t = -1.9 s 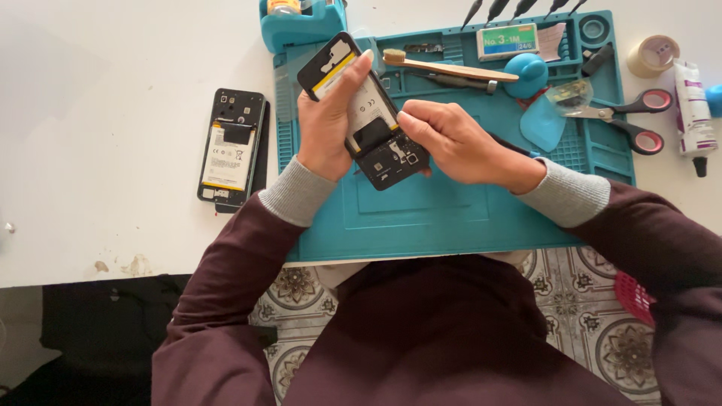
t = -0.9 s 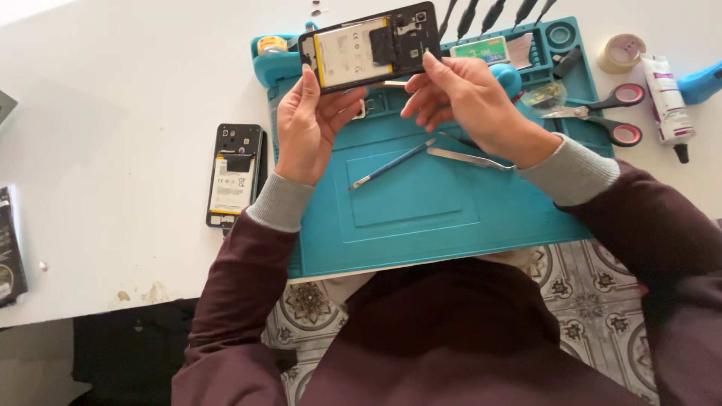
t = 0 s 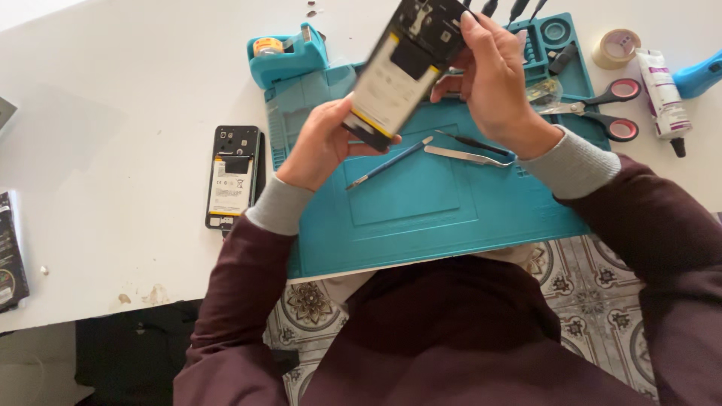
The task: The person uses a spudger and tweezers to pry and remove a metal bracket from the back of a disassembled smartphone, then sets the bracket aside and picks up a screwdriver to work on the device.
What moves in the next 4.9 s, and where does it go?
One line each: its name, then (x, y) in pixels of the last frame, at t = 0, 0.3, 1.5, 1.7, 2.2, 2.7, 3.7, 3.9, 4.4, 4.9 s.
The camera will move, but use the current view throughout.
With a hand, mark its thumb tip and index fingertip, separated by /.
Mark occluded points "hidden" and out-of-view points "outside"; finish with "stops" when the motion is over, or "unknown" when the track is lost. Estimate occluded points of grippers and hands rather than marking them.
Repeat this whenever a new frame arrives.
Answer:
opened smartphone with black frame: (406, 65) (408, 135) (426, 155) (429, 156) (429, 156) (399, 120) (395, 86) (399, 102) stops
left hand: (349, 95)/(380, 95) (361, 100)/(376, 104) (379, 141)/(371, 119) (376, 138)/(371, 126) (380, 129)/(373, 124) (357, 96)/(377, 103) (386, 287)/(446, 211) outside outside unknown
right hand: (470, 21)/(438, 36) (417, 70)/(420, 98) (403, 98)/(400, 117) (405, 98)/(400, 119) (409, 94)/(401, 123) (417, 72)/(398, 96) (423, 61)/(405, 91) (421, 67)/(401, 93) stops

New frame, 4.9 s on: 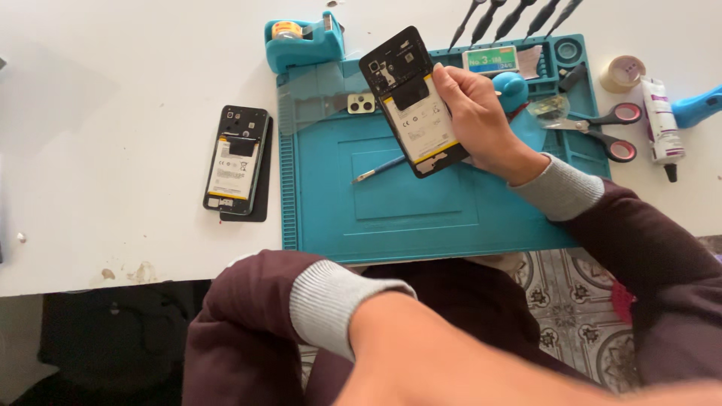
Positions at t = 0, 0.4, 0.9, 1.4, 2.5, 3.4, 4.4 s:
opened smartphone with black frame: (416, 103) (426, 113) (411, 116) (392, 149) (384, 106) (399, 60) (383, 47)
right hand: (439, 70)/(418, 93) (440, 66)/(420, 90) (420, 90)/(414, 110) (392, 172)/(381, 141) (429, 89)/(424, 104) (473, 51)/(455, 70) (428, 79)/(405, 90)

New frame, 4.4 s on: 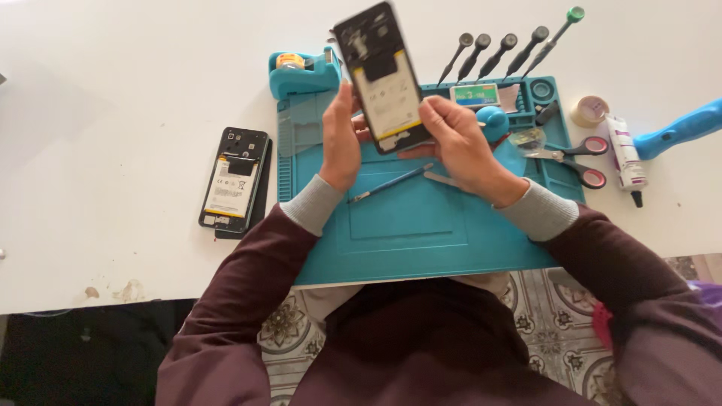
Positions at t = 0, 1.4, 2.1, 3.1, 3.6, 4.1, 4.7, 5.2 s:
opened smartphone with black frame: (382, 78) (412, 60) (367, 106) (384, 121) (388, 103) (387, 224) (385, 231) (390, 232)
left hand: (345, 87)/(375, 93) (409, 129)/(415, 121) (314, 85)/(354, 79) (371, 108)/(379, 101) (357, 84)/(370, 81) (265, 36)/(253, 43) (268, 190)/(208, 171) (247, 194)/(187, 178)
right hand: (423, 107)/(402, 116) (452, 86)/(430, 94) (409, 138)/(408, 129) (402, 152)/(397, 125) (403, 140)/(419, 79) (416, 244)/(377, 193) (407, 251)/(371, 200) (409, 255)/(381, 200)

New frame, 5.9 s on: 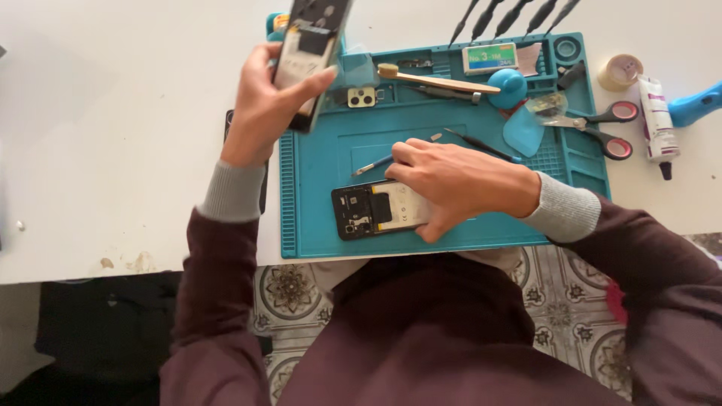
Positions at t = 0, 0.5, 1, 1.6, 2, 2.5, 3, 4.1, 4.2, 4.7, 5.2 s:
opened smartphone with black frame: (389, 208) (388, 202) (387, 206) (385, 142) (365, 131) (355, 143) (350, 147) hidden hidden (366, 134) (366, 134)
opened smartphone with greenish frame: (307, 56) (283, 41) (284, 48) (282, 49) (281, 42) (252, 31) (249, 35) (361, 112) (386, 148) (403, 135) (332, 78)
left hand: (326, 74)/(297, 48) (311, 47)/(284, 32) (312, 47)/(281, 35) (312, 48)/(279, 36) (309, 45)/(275, 34) (282, 30)/(253, 26) (265, 21)/(238, 18) (361, 159)/(364, 91) (371, 185)/(383, 121) (408, 173)/(403, 142) (312, 71)/(342, 69)
right hand: (427, 229)/(400, 180) (421, 230)/(400, 174) (418, 234)/(394, 173) (400, 175)/(376, 113) (380, 157)/(353, 94) (360, 134)/(338, 96) (358, 173)/(347, 115) (404, 163)/(409, 154) (416, 154)/(414, 145) (455, 99)/(471, 100) (459, 128)/(476, 120)

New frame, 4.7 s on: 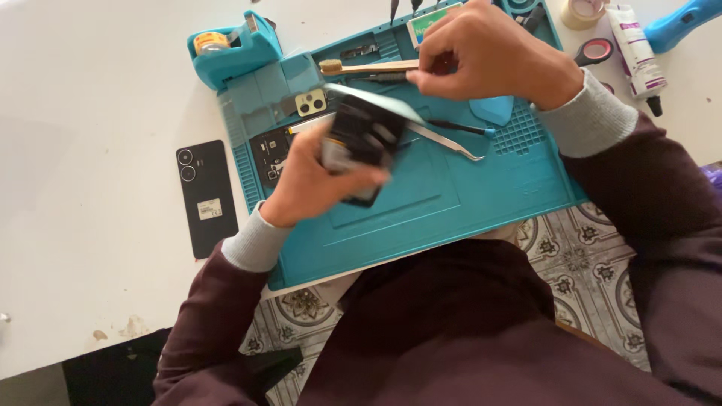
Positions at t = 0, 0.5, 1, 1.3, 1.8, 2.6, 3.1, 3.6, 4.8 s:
opened smartphone with greenish frame: (361, 144) (263, 103) (246, 103) (250, 101) stops
dark precision screwdriver: (386, 77) (386, 77) (386, 77) (386, 77) (393, 87) (365, 121) (354, 136) (353, 127) (360, 132)
left hand: (381, 180)/(368, 146) (247, 93)/(282, 80) (218, 96)/(262, 78) (226, 92)/(269, 75) (224, 91)/(269, 75) (201, 98)/(268, 73) (225, 91)/(277, 75) (223, 86)/(273, 71) (227, 85)/(278, 75)
right hand: (415, 82)/(433, 78) (427, 114)/(444, 100) (433, 98)/(434, 72) (410, 109)/(402, 66) (407, 91)/(407, 68) (381, 123)/(382, 104) (372, 137)/(375, 118) (362, 134)/(367, 115) (362, 139)/(363, 116)

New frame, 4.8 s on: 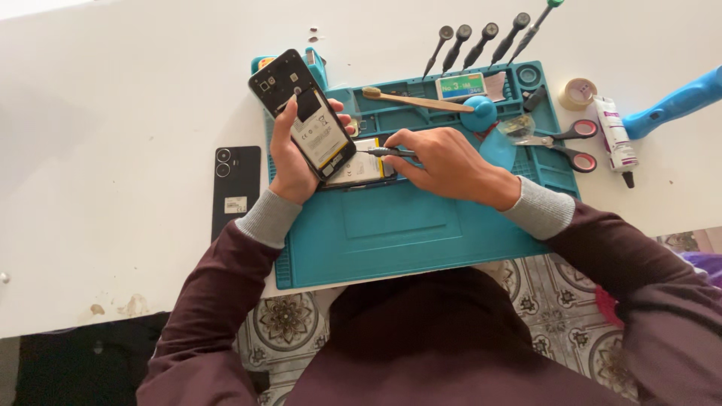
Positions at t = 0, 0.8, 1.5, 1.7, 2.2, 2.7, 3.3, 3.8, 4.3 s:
opened smartphone with greenish frame: (303, 116) (313, 111) (328, 99) (327, 99) (327, 101) (338, 115) (348, 143) stops
dark precision screwdriver: (395, 152) (398, 149) (409, 142) (409, 142) (411, 140) (406, 133) (400, 156) (410, 147) (413, 150)
left hand: (286, 100)/(327, 101) (302, 99)/(341, 96) (321, 79)/(360, 69) (322, 79)/(359, 69) (326, 82)/(359, 70) (303, 82)/(336, 60) (312, 75)/(326, 81) (308, 74)/(316, 75) (310, 76)/(317, 76)
right hand: (387, 163)/(390, 145) (388, 158)/(399, 145) (397, 149)/(405, 135) (394, 154)/(406, 137) (400, 152)/(406, 129) (403, 136)/(403, 104) (393, 173)/(398, 137) (396, 161)/(409, 139) (394, 162)/(396, 130)

